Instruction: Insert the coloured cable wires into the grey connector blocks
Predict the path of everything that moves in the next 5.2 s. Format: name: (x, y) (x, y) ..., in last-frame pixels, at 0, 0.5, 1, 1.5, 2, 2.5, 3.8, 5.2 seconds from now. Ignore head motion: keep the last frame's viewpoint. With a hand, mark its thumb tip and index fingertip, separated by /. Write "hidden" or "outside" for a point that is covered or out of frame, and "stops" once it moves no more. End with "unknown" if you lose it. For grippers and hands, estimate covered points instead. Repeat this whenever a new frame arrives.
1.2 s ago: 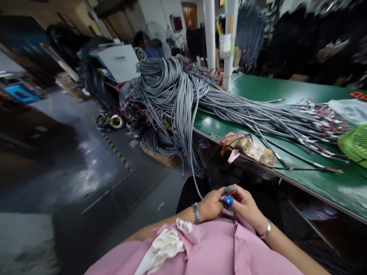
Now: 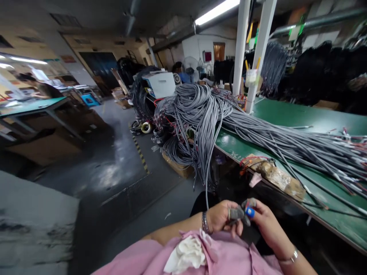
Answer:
grey cable with coloured wire ends: (238, 212) (237, 203) (239, 203) (239, 201) (238, 199) (236, 203) (237, 197) (242, 189)
left hand: (244, 214)/(247, 224) (241, 204)/(239, 207) (245, 203)/(242, 209) (242, 201)/(239, 208) (241, 200)/(240, 208) (240, 204)/(238, 211) (239, 198)/(236, 204) (245, 191)/(243, 194)
right hand: (247, 207)/(245, 208) (245, 202)/(244, 203) (247, 202)/(248, 204) (250, 200)/(246, 200) (246, 199)/(247, 202) (241, 199)/(242, 202) (266, 187)/(260, 192) (266, 173)/(252, 179)

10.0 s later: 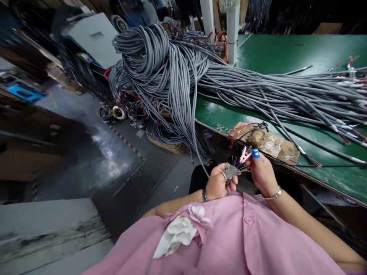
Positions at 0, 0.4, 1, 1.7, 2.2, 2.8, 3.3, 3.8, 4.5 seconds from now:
grey cable with coloured wire ends: (232, 170) (233, 170) (232, 175) (233, 177) (232, 170) (232, 168) (232, 173) (233, 177) (235, 172)
left hand: (235, 170)/(234, 173) (237, 171)/(235, 174) (236, 175)/(232, 181) (239, 177)/(236, 183) (237, 169)/(235, 174) (237, 169)/(236, 172) (238, 173)/(236, 178) (238, 180)/(236, 183) (239, 173)/(238, 176)
right hand: (255, 151)/(248, 158) (253, 148)/(243, 151) (246, 163)/(239, 171) (251, 164)/(245, 170) (250, 153)/(244, 159) (253, 148)/(244, 154) (258, 149)/(245, 156) (254, 152)/(245, 159) (252, 150)/(245, 154)

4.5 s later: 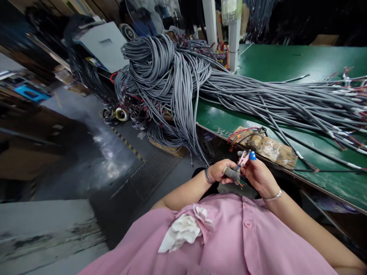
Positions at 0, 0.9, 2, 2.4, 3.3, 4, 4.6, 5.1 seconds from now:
left hand: (238, 176)/(237, 179) (234, 181)/(234, 183) (234, 171)/(235, 176) (236, 171)/(235, 177) (235, 177)/(232, 183) (236, 172)/(239, 182) (237, 180)/(236, 190) (236, 180)/(235, 188)
right hand: (251, 154)/(244, 158) (256, 154)/(246, 160) (253, 156)/(248, 161) (252, 153)/(243, 157) (245, 166)/(238, 171) (241, 176)/(240, 175) (242, 169)/(239, 174) (236, 176)/(236, 177)

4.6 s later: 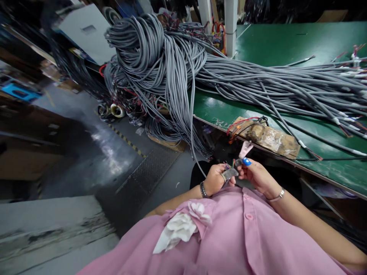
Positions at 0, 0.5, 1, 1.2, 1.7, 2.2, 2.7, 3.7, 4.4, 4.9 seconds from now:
grey cable with coloured wire ends: (231, 170) (231, 171) (232, 172) (228, 168) (228, 168) (228, 168) (227, 167) (227, 168) (229, 165) (232, 163)
left hand: (238, 172)/(236, 182) (237, 173)/(236, 180) (239, 174)/(238, 181) (234, 168)/(234, 175) (233, 168)/(233, 176) (233, 167)/(234, 175) (231, 166)/(232, 173) (230, 167)/(230, 172) (234, 166)/(234, 169) (239, 164)/(237, 168)
right hand: (243, 160)/(240, 166) (237, 168)/(237, 169) (236, 166)/(237, 168) (237, 165)/(239, 167) (237, 165)/(236, 167) (236, 164)/(238, 168) (239, 164)/(238, 165) (244, 160)/(240, 165) (254, 147)/(242, 153) (254, 143)/(243, 152)

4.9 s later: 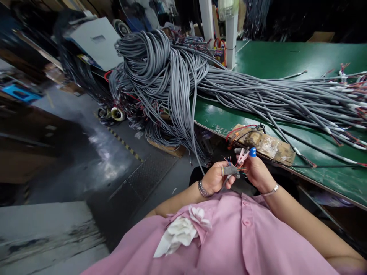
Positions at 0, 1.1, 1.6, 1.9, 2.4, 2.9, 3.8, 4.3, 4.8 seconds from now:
grey cable with coloured wire ends: (231, 168) (229, 169) (229, 168) (230, 168) (230, 175) (234, 182) (228, 175) (228, 174) (231, 174)
left hand: (237, 169)/(236, 173) (234, 169)/(233, 174) (234, 168)/(234, 171) (235, 168)/(234, 172) (235, 176)/(233, 182) (243, 185)/(237, 191) (234, 175)/(233, 181) (233, 173)/(232, 180) (237, 173)/(235, 180)
right hand: (252, 150)/(241, 157) (246, 154)/(242, 158) (250, 151)/(241, 155) (251, 150)/(242, 154) (244, 169)/(243, 174) (236, 175)/(237, 176) (242, 167)/(243, 171) (234, 170)/(236, 172) (244, 165)/(241, 168)

